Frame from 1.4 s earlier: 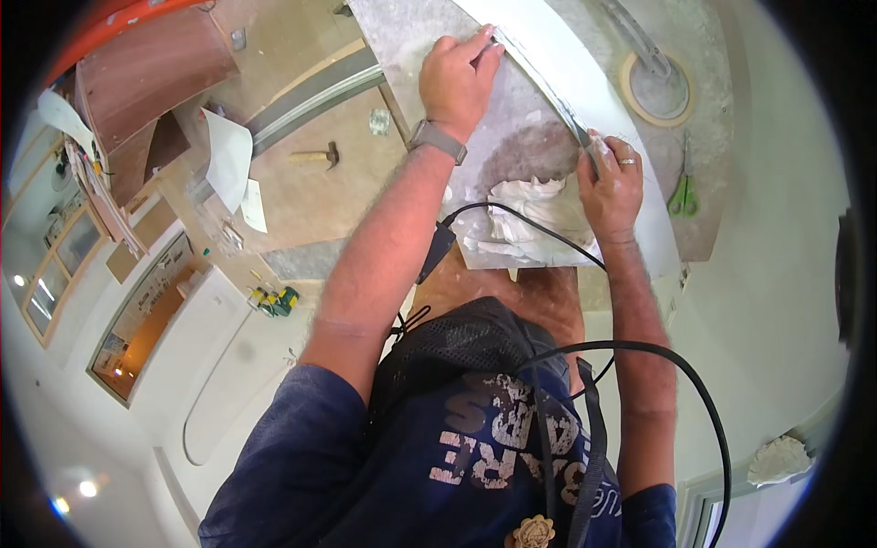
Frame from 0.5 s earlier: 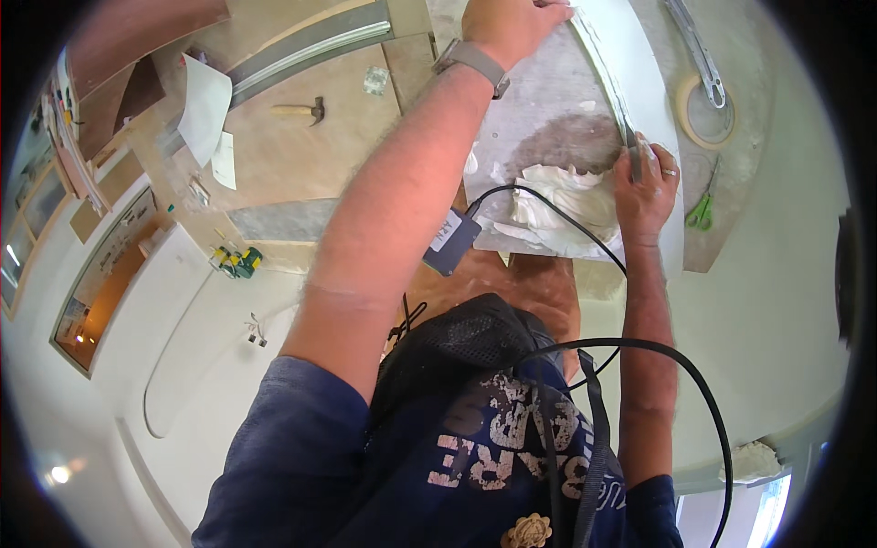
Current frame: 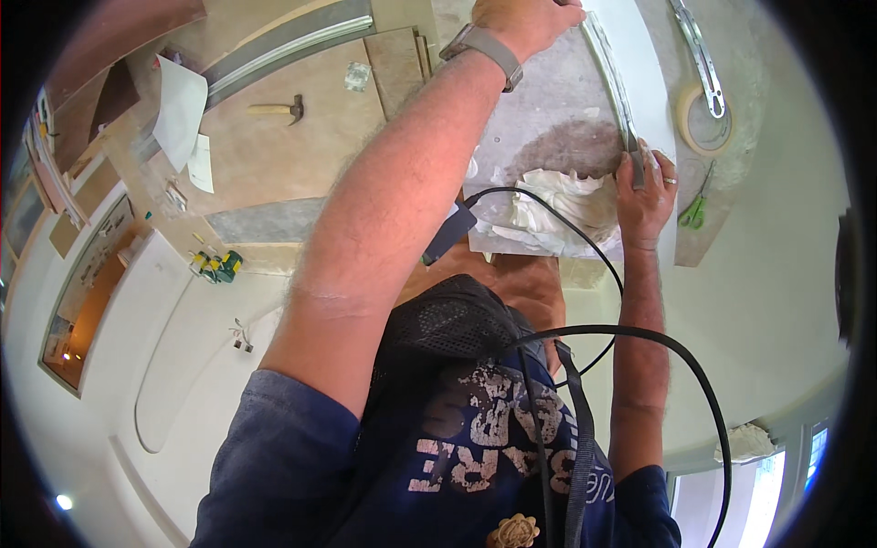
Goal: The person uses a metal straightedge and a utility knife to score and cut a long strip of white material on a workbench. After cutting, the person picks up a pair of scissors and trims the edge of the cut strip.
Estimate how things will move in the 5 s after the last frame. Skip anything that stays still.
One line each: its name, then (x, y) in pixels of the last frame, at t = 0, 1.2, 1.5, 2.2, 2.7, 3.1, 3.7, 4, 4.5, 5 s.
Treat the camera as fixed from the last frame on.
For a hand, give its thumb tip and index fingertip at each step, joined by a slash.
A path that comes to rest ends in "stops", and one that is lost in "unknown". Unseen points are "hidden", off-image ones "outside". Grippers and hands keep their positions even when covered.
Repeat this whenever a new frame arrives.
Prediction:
long metal straightedge: (617, 90) (618, 99) (617, 94) (612, 94) (610, 93) (612, 96) (616, 94) (616, 93) (616, 97) (620, 109)
left hand: (582, 10)/(568, 9) (580, 10)/(566, 7) (575, 6)/(559, 4) (577, 13)/(561, 12) (572, 12)/(558, 12) (578, 41)/(572, 24) (596, 65)/(576, 28) (595, 67)/(573, 20) (605, 67)/(574, 21) (607, 69)/(569, 7)

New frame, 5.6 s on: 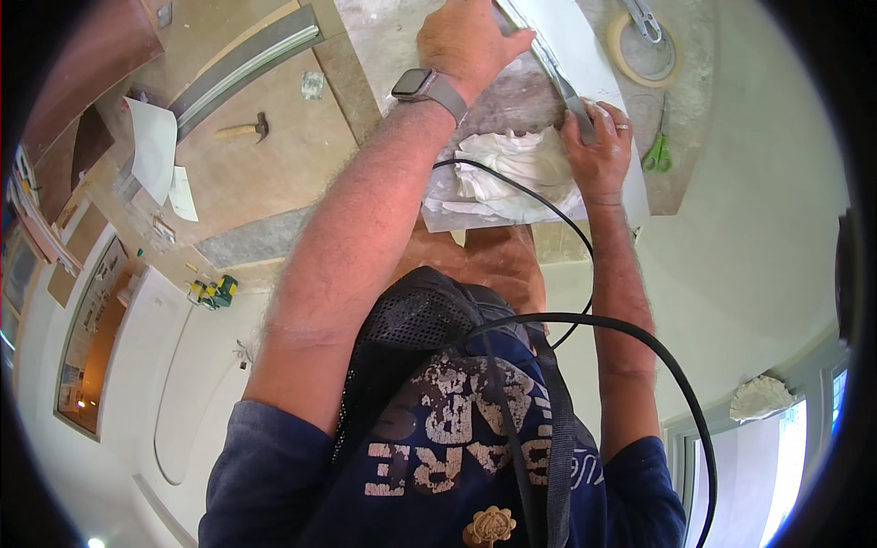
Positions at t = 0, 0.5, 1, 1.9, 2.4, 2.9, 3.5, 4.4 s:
long metal straightedge: (550, 62) (537, 52) (532, 49) (535, 51) (533, 55) (535, 60) (542, 59) (538, 50)
silver utility knife: (641, 15) (641, 15) (641, 15) (641, 15) (641, 15) (641, 15) (641, 15) outside
left hand: (524, 25)/outside (526, 43)/outside (525, 39)/outside (524, 38)/outside (520, 46)/outside (524, 38)/outside (524, 36)/outside (530, 44)/outside
right hand: (572, 118)/(585, 103) (570, 118)/(581, 103) (567, 117)/(577, 103) (566, 118)/(576, 102) (564, 118)/(574, 102) (559, 120)/(571, 104) (566, 115)/(577, 102) outside

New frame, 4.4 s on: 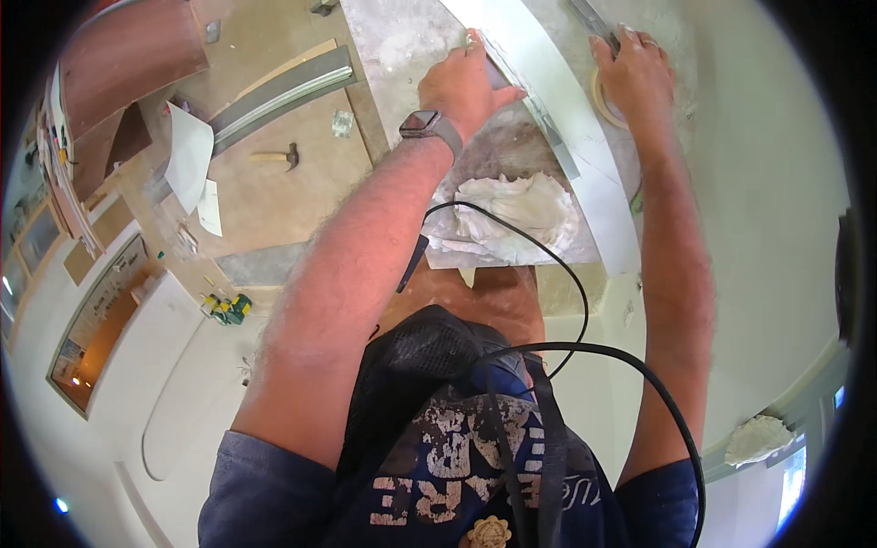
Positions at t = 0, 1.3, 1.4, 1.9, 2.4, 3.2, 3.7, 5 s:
long metal straightedge: (532, 100) (517, 90) (518, 90) (517, 92) (520, 92) (539, 114) (541, 117) (531, 101)
silver utility knife: (598, 25) (533, 107) (534, 107) (534, 111) (555, 74) (587, 151) (585, 150) (524, 55)
left hand: (524, 95)/(469, 33) (507, 96)/(469, 36) (506, 95)/(472, 35) (502, 94)/(472, 34) (517, 100)/(471, 35) unknown
right hand: (601, 39)/(624, 28) (544, 143)/(558, 121) (545, 148)/(556, 122) (546, 149)/(555, 122) (561, 109)/(562, 89) (562, 176)/(580, 168) (561, 174)/(581, 167) (547, 83)/(548, 72)

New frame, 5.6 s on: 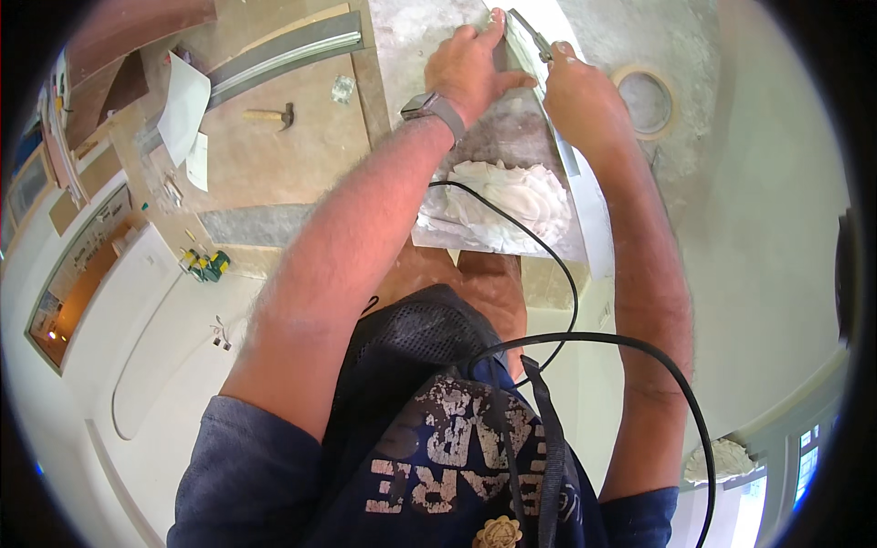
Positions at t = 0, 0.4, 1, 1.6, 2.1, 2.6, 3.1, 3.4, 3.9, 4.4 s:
silver utility knife: (543, 45) (540, 54) (566, 105) (576, 137) (579, 83) (547, 50) (544, 45) (548, 59) (584, 150) (556, 62)
right hand: (556, 81)/(559, 65) (555, 90)/(559, 75) (581, 141)/(581, 129) (592, 174)/(592, 164) (592, 126)/(591, 112) (564, 86)/(566, 76) (555, 78)/(558, 65) (564, 94)/(566, 83) (595, 186)/(597, 172) (566, 97)/(572, 90)

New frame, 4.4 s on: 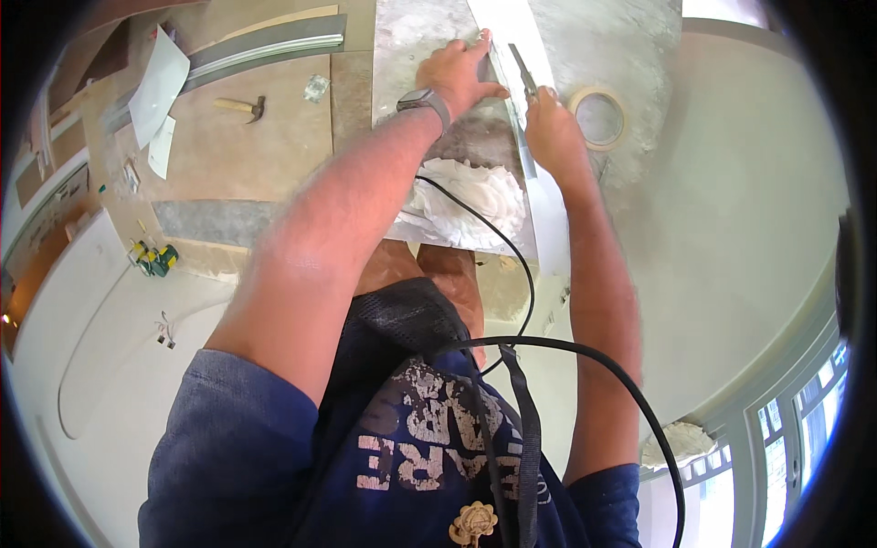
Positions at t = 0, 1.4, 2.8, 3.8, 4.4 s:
silver utility knife: (528, 79) (528, 105) (518, 67) (530, 118) (543, 164)
right hand: (533, 110)/(538, 105) (536, 137)/(538, 126) (525, 94)/(529, 92) (537, 151)/(541, 140) (549, 193)/(552, 186)

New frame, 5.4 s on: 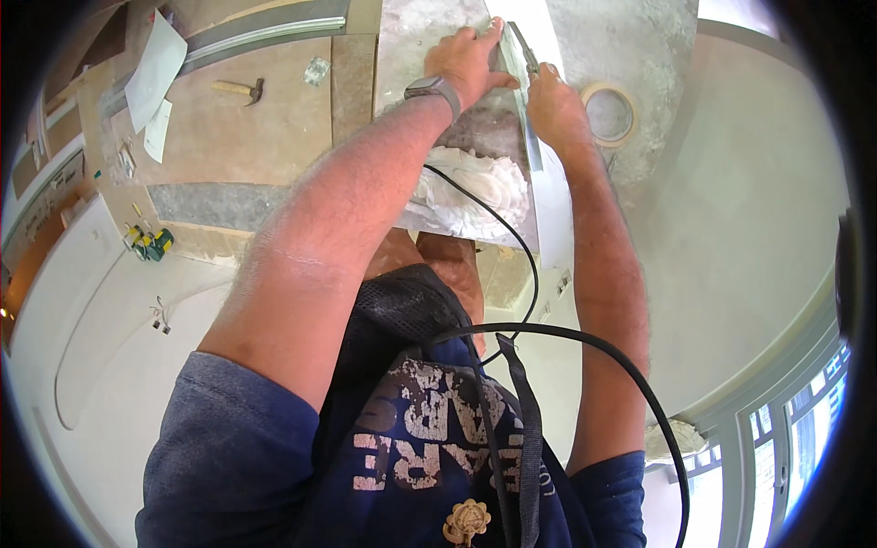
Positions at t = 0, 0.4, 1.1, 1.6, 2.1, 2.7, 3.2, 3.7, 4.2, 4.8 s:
long metal straightedge: (521, 93) (517, 92) (519, 98) (512, 129) (520, 176) (526, 188) (530, 187) (531, 174) (531, 163) (529, 162)
silver utility knife: (529, 56) (525, 54) (543, 160) (550, 177) (540, 215) (545, 231) (540, 221) (551, 220) (546, 213) (544, 210)
left hand: (515, 85)/(499, 25) (514, 85)/(497, 24) (511, 84)/(494, 23) (494, 108)/(483, 54) (490, 161)/(496, 129) (480, 183)/(486, 167) (502, 138)/(512, 111) (513, 131)/(511, 103) (512, 122)/(510, 95) (514, 123)/(509, 89)
right hand: (536, 84)/(540, 79) (529, 85)/(534, 75) (549, 191)/(551, 182) (529, 189)/(546, 184) (527, 228)/(542, 221) (532, 241)/(545, 236) (528, 230)/(542, 224) (532, 221)/(550, 217) (530, 220)/(545, 216) (529, 217)/(544, 211)

